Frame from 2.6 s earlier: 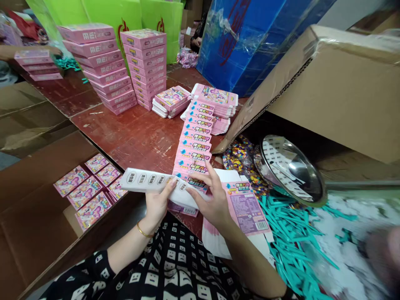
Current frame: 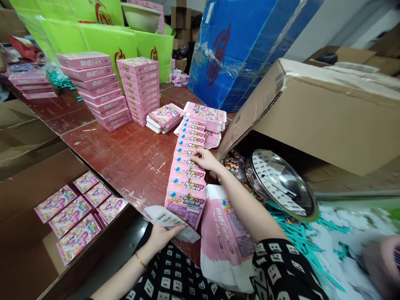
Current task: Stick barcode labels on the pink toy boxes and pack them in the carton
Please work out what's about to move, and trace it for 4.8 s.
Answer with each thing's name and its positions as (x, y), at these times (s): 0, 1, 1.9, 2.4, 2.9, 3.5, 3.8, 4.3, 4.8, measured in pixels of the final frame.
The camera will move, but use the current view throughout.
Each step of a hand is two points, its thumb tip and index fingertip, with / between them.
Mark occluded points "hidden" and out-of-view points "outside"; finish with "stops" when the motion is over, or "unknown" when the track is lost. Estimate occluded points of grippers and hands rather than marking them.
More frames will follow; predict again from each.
white barcode label sheet: (172, 223) (176, 222) (176, 216) (182, 232) (177, 244) (178, 239) (186, 223) (182, 228) (181, 225)
left hand: (183, 226)/(183, 221) (161, 214)/(159, 211) (166, 204)/(168, 208) (163, 206)/(163, 215) (158, 216)/(154, 228) (157, 212)/(155, 224) (164, 209)/(163, 218) (172, 208)/(168, 217) (177, 205)/(175, 209)
right hand: (190, 158)/(192, 158) (194, 216)/(194, 221) (191, 206)/(197, 183) (204, 181)/(207, 162) (190, 151)/(187, 136) (192, 139)/(191, 134) (177, 197)/(179, 193) (185, 215)/(186, 218) (186, 210)/(186, 194)

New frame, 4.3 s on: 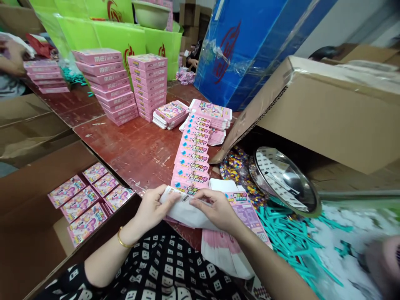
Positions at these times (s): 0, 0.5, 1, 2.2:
white barcode label sheet: (186, 211) (186, 207) (181, 219) (173, 208)
left hand: (178, 193)/(174, 201) (183, 190)/(180, 195) (161, 194)/(160, 202) (157, 186)/(157, 195)
right hand: (190, 200)/(190, 203) (191, 194)/(192, 177) (205, 125)/(206, 111) (203, 111)/(200, 115)

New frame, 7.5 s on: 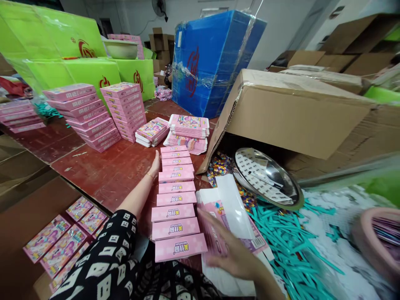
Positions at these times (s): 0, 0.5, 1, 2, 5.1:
row of pink toy boxes: hidden hidden (176, 199) (177, 201) (178, 222)
right hand: (202, 257)/(199, 211) (200, 192)/(196, 176) (185, 180)/(181, 177) (183, 184)/(182, 186) (177, 202)/(199, 173)

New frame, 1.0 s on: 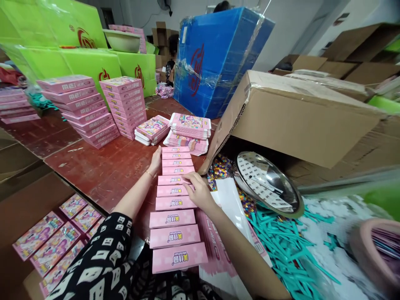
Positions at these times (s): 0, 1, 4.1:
row of pink toy boxes: (176, 202) (175, 202) (175, 225)
right hand: (185, 182)/(181, 179) (183, 186)/(181, 187) (176, 205)/(199, 175)

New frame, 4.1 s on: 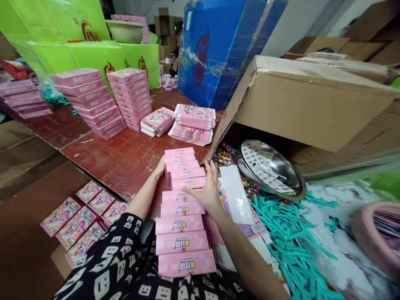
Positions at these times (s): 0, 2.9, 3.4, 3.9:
row of pink toy boxes: (182, 207) (155, 169) (159, 168) (159, 171)
left hand: (174, 153)/(176, 153) (123, 176)/(121, 169) (125, 180)/(119, 173) (117, 169)/(128, 175)
right hand: (183, 188)/(205, 161) (190, 153)/(187, 154) (200, 156)/(190, 157) (180, 155)/(189, 157)

